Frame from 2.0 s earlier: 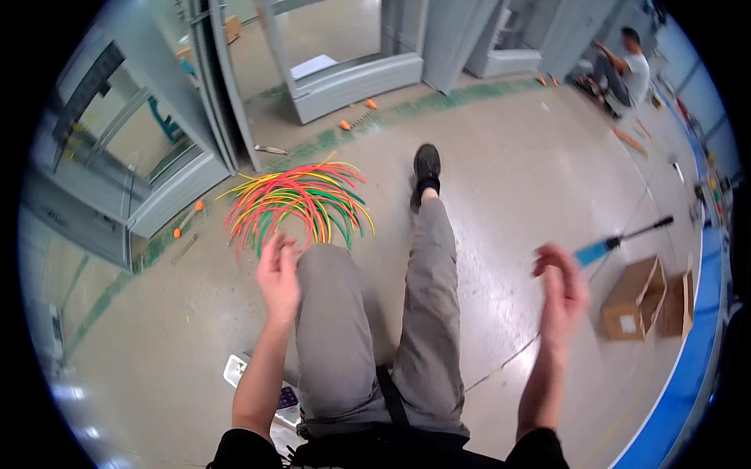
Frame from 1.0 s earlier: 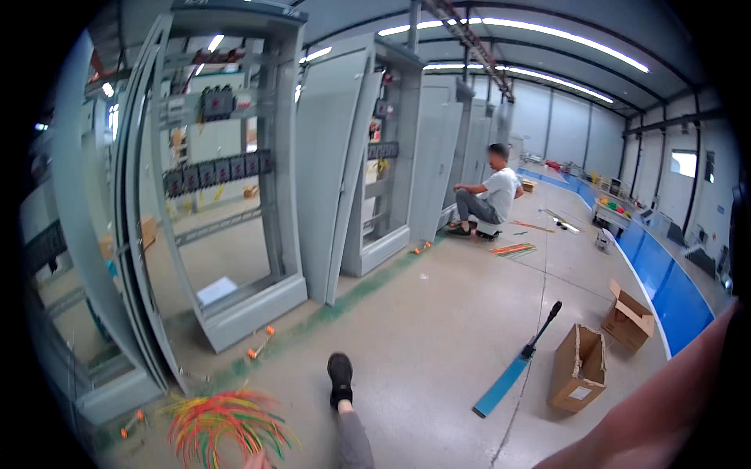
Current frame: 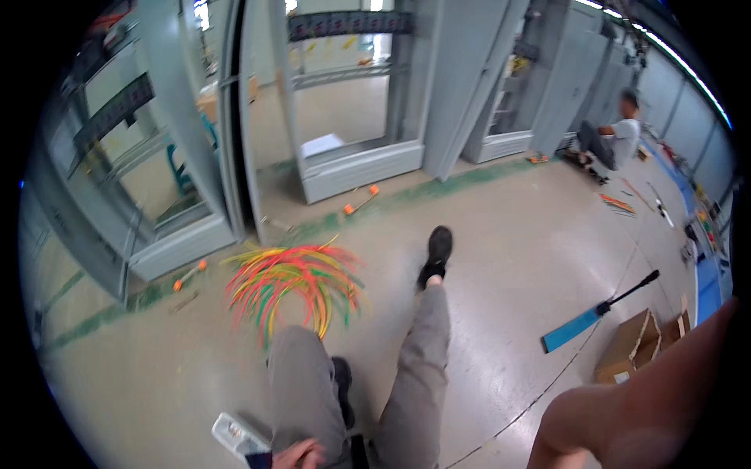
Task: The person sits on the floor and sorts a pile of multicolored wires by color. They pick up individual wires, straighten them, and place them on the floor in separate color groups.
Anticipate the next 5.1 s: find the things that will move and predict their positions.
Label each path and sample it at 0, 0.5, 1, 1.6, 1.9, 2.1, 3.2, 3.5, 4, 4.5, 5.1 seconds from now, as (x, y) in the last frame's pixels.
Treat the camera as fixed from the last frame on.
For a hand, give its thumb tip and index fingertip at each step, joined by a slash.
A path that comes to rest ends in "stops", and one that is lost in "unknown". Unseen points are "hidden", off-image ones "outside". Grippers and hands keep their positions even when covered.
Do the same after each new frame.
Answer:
red wire: hidden hidden hidden hidden hidden (304, 258) (253, 323) (251, 314) (267, 364) (274, 358) (306, 349)
left hand: (312, 457)/(314, 445) (288, 405)/(289, 391) (227, 297)/(227, 292) (254, 336)/(257, 321) (249, 339)/(255, 322) (251, 331)/(257, 314) (287, 273)/(287, 283) (258, 276)/(268, 299) (281, 318)/(285, 342) (304, 323)/(313, 334) (323, 326)/(327, 329)
right hand: (653, 391)/(707, 360) (327, 237)/(350, 186) (320, 342)/(322, 347) (333, 313)/(340, 320) (325, 263)/(328, 260) (308, 264)/(308, 258) (304, 276)/(302, 270) (344, 243)/(345, 242) (341, 290)/(336, 288) (341, 256)/(327, 273) (348, 265)/(349, 279)

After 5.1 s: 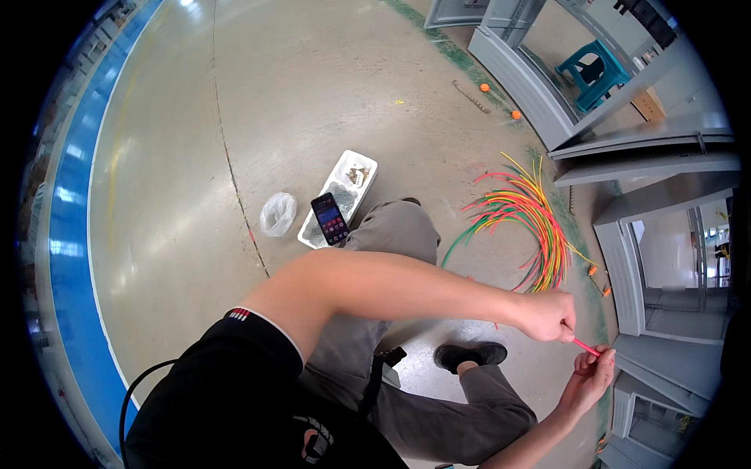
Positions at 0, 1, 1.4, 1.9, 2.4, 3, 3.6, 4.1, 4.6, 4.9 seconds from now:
red wire: (528, 307) (532, 297) (550, 278) (540, 280) (548, 275) (564, 296) (573, 302) (564, 299) (570, 267) (558, 287)
left hand: (568, 339)/(560, 338) (561, 322)/(553, 321) (562, 296)/(546, 300) (536, 286)/(526, 283) (550, 284)/(543, 282) (552, 291)/(550, 286) (556, 299)/(568, 292) (553, 300)/(559, 292) (557, 275)/(558, 267) (554, 291)/(555, 285)
right hand: (613, 352)/(599, 351) (618, 350)/(606, 347) (623, 350)/(607, 342) (606, 321)/(586, 322) (606, 315)/(591, 315) (609, 330)/(597, 324) (616, 331)/(598, 324) (625, 348)/(609, 342) (622, 344)/(606, 334) (594, 310)/(574, 304)

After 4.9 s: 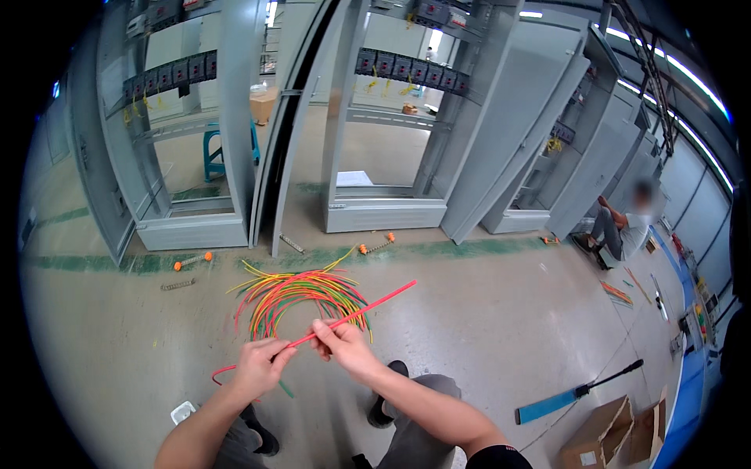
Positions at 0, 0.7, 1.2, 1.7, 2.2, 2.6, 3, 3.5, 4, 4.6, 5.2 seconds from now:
red wire: (287, 346) (314, 334) (334, 329) (314, 337) (355, 317) (370, 306) (389, 293) (404, 290) (398, 277) (379, 289) (403, 288)
left hand: (290, 351)/(287, 346) (270, 343)/(267, 340) (279, 355)/(280, 360) (292, 351)/(290, 350) (294, 348)/(290, 345) (271, 342)/(273, 349) (267, 345)/(267, 353) (257, 342)/(260, 350) (266, 330)/(262, 337) (265, 336)/(259, 336) (271, 345)/(265, 352)
right hand: (325, 316)/(315, 331) (331, 304)/(320, 320) (365, 298)/(358, 304) (371, 295)/(361, 309) (325, 322)/(320, 330) (369, 283)/(354, 302) (353, 293)/(348, 307) (390, 272)/(383, 289) (378, 269)/(371, 285) (401, 267)/(393, 277) (383, 271)/(374, 288)

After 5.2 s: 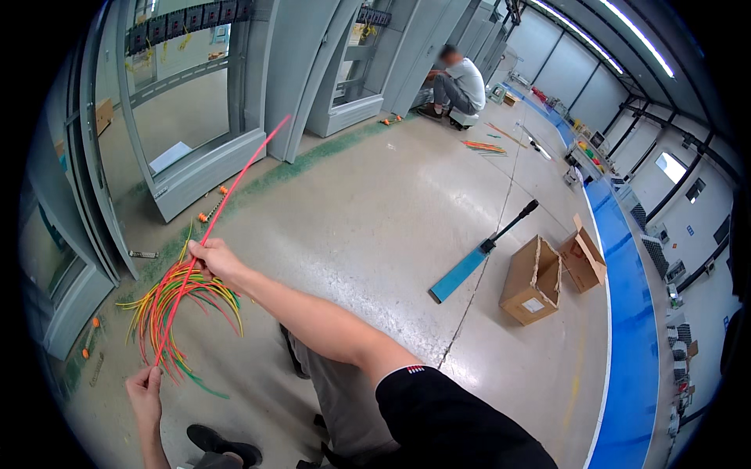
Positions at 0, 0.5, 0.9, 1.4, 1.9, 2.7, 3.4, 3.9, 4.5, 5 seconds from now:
red wire: (199, 249) (210, 230) (212, 235) (212, 271) (179, 284) (249, 367) (266, 371) stops
red wire: hidden hidden hidden hidden hidden hidden (168, 318) (146, 294) (200, 407) (151, 393)
left hand: (155, 372)/(158, 382) (145, 376)/(153, 381) (163, 376)/(170, 386) (180, 383)/(188, 385) (148, 349)/(146, 343) (240, 388)/(240, 385) (187, 353)/(186, 350) (153, 290)/(157, 295) (159, 341)/(170, 343) (163, 361)/(173, 370)
right hand: (192, 239)/(193, 260) (207, 215)/(208, 237) (214, 220)/(218, 236) (223, 216)/(226, 236) (201, 236)/(202, 251) (211, 238)/(212, 249) (210, 268)/(220, 271) (197, 291)/(196, 289) (171, 336)/(177, 344) (177, 283)/(181, 297)

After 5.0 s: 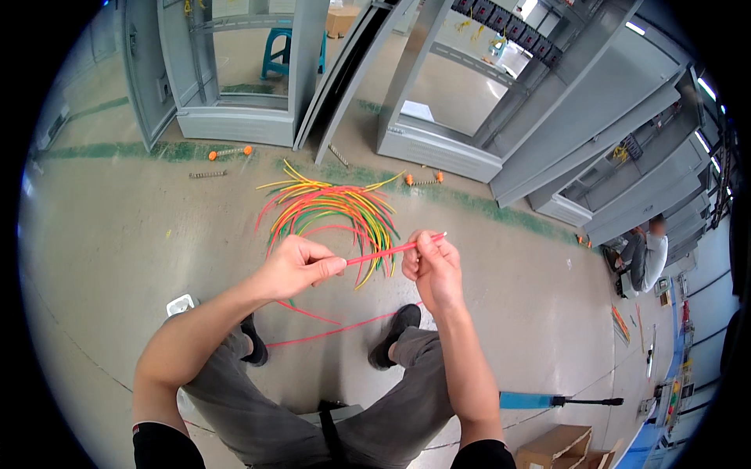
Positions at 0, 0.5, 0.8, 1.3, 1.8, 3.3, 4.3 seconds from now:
red wire: (293, 267) (298, 254) (301, 255) (329, 253) (341, 254) (356, 252) (385, 243)
left hand: (342, 262)/(336, 275) (340, 251)/(336, 258) (337, 254)/(328, 264) (354, 256)/(350, 259) (342, 255)/(336, 255) (354, 251)/(344, 254) (345, 256)/(344, 251)
right hand: (427, 233)/(415, 242) (458, 220)/(438, 230) (465, 230)/(452, 233) (413, 233)/(397, 243) (456, 233)/(446, 240) (478, 231)/(458, 237) (448, 225)/(436, 234)

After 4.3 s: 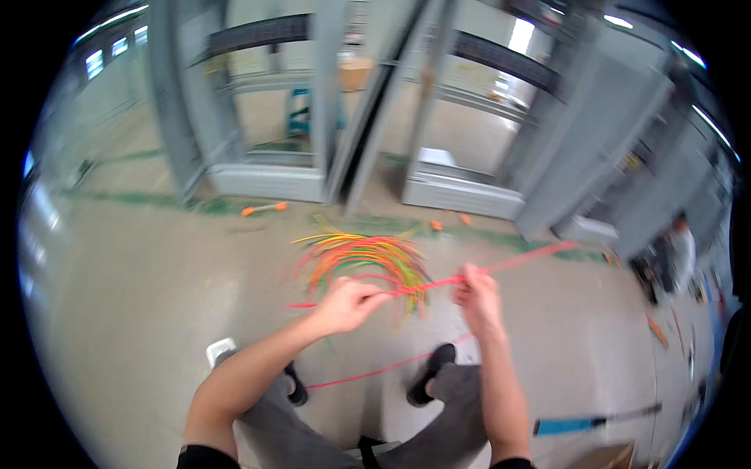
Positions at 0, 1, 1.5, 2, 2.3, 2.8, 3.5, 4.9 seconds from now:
red wire: (417, 287) (440, 277) (460, 273) (467, 271) (471, 269) (446, 271) (377, 266) (366, 275)
left hand: (382, 300)/(381, 297) (363, 300)/(363, 301) (355, 295)/(354, 296) (337, 291)/(333, 297) (331, 288)/(325, 291) (357, 283)/(356, 275) (362, 274)/(362, 265) (326, 279)/(326, 282)
right hand: (471, 266)/(462, 275) (479, 257)/(469, 269) (490, 254)/(477, 266) (496, 253)/(483, 264) (490, 254)/(478, 265) (471, 256)/(460, 271) (469, 249)/(451, 259) (514, 255)/(495, 262)

